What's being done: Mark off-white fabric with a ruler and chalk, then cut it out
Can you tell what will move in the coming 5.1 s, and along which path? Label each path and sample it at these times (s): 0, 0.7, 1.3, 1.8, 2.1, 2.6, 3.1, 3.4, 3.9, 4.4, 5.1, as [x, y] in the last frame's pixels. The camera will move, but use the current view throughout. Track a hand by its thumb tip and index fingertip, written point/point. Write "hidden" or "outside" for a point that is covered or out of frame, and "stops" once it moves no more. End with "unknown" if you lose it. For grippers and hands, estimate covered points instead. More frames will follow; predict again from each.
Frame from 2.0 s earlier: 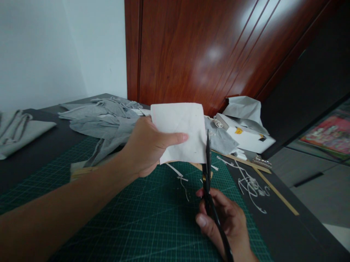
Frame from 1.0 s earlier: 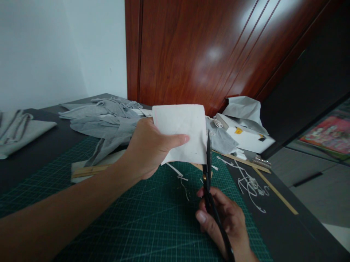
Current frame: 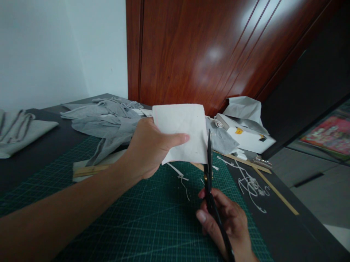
left hand: [199, 139]/[189, 119] [200, 139]/[189, 119] [193, 141]/[189, 124] stops

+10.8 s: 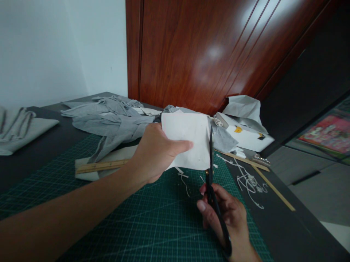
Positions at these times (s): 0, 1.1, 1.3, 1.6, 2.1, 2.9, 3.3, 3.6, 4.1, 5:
small off-white fabric piece: [186, 140] [187, 141] [188, 142] [188, 143] [188, 143] [188, 143] [190, 144] [191, 145] [193, 149] [193, 150]
left hand: [197, 146]/[192, 130] [201, 147]/[194, 132] [198, 147]/[192, 135] [197, 149]/[195, 133] [197, 149]/[195, 133] [196, 149]/[196, 132] [200, 150]/[197, 136] [202, 151]/[198, 135] [202, 155]/[201, 141] [203, 156]/[201, 141]
right hand: [194, 201]/[198, 196] [194, 203]/[199, 194] [195, 202]/[199, 191] [196, 201]/[199, 193] [195, 200]/[199, 193] [195, 200]/[199, 193] [197, 203]/[199, 188] [197, 203]/[200, 189] [198, 204]/[202, 192] [198, 199]/[202, 192]

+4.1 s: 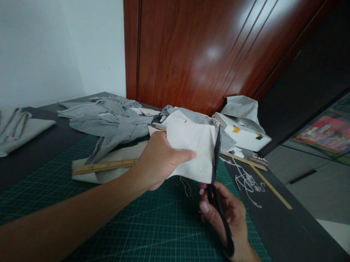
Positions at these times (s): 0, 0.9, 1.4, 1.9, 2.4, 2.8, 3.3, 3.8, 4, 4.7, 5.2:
small off-white fabric piece: [191, 149] [191, 150] [191, 150] [191, 150] [189, 152] [193, 211] [200, 192] [209, 178] [207, 178] [178, 133] [181, 137]
black tailor scissors: [213, 184] [213, 185] [213, 185] [213, 184] [215, 176] [224, 168] [234, 163] [259, 166] [256, 165] [212, 177] [210, 182]
left hand: [200, 155]/[199, 141] [201, 156]/[199, 141] [201, 156]/[198, 140] [200, 157]/[198, 140] [198, 160]/[197, 142] [197, 225]/[205, 207] [211, 185]/[206, 183] [216, 190]/[214, 172] [214, 184]/[213, 167] [184, 141]/[183, 119] [188, 144]/[189, 124]
right hand: [197, 204]/[200, 192] [197, 199]/[200, 192] [196, 198]/[199, 193] [195, 197]/[199, 193] [200, 189]/[205, 184] [219, 186]/[216, 178] [213, 176]/[222, 167] [230, 169]/[240, 168] [225, 170]/[235, 168] [201, 202]/[200, 179] [199, 213]/[196, 183]

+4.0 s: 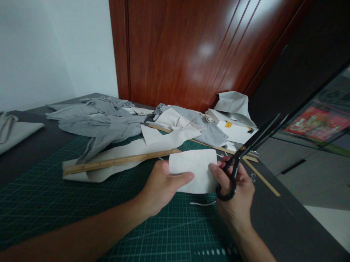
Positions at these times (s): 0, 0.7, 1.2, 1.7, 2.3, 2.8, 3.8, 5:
small off-white fabric piece: [194, 171] [163, 129] [166, 132] [166, 131] [165, 130] [167, 133] [160, 125] [168, 128]
black tailor scissors: [239, 156] [199, 170] [196, 174] [196, 175] [196, 174] [197, 175] [194, 178] [198, 171]
left hand: [200, 176]/[200, 160] [168, 136]/[169, 116] [172, 139]/[174, 120] [172, 138]/[169, 120] [172, 140]/[172, 119] [169, 144]/[169, 124] [166, 135]/[164, 115] [177, 136]/[169, 114]
right hand: [212, 162]/[222, 160] [187, 192]/[188, 172] [185, 203]/[185, 176] [186, 200]/[186, 178] [187, 198]/[185, 177] [190, 202]/[186, 178] [187, 212]/[183, 182] [186, 194]/[187, 175]

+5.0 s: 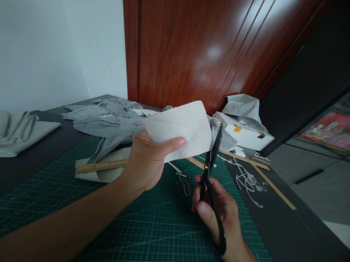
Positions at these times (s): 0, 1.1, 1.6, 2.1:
small off-white fabric piece: [179, 132] [181, 140] stops
left hand: [189, 141]/[180, 117] [187, 149]/[185, 129] [186, 149]/[184, 127] [185, 149]/[180, 129]
right hand: [196, 202]/[196, 181] [201, 216]/[196, 185] [199, 214]/[196, 186] [197, 210]/[197, 188]

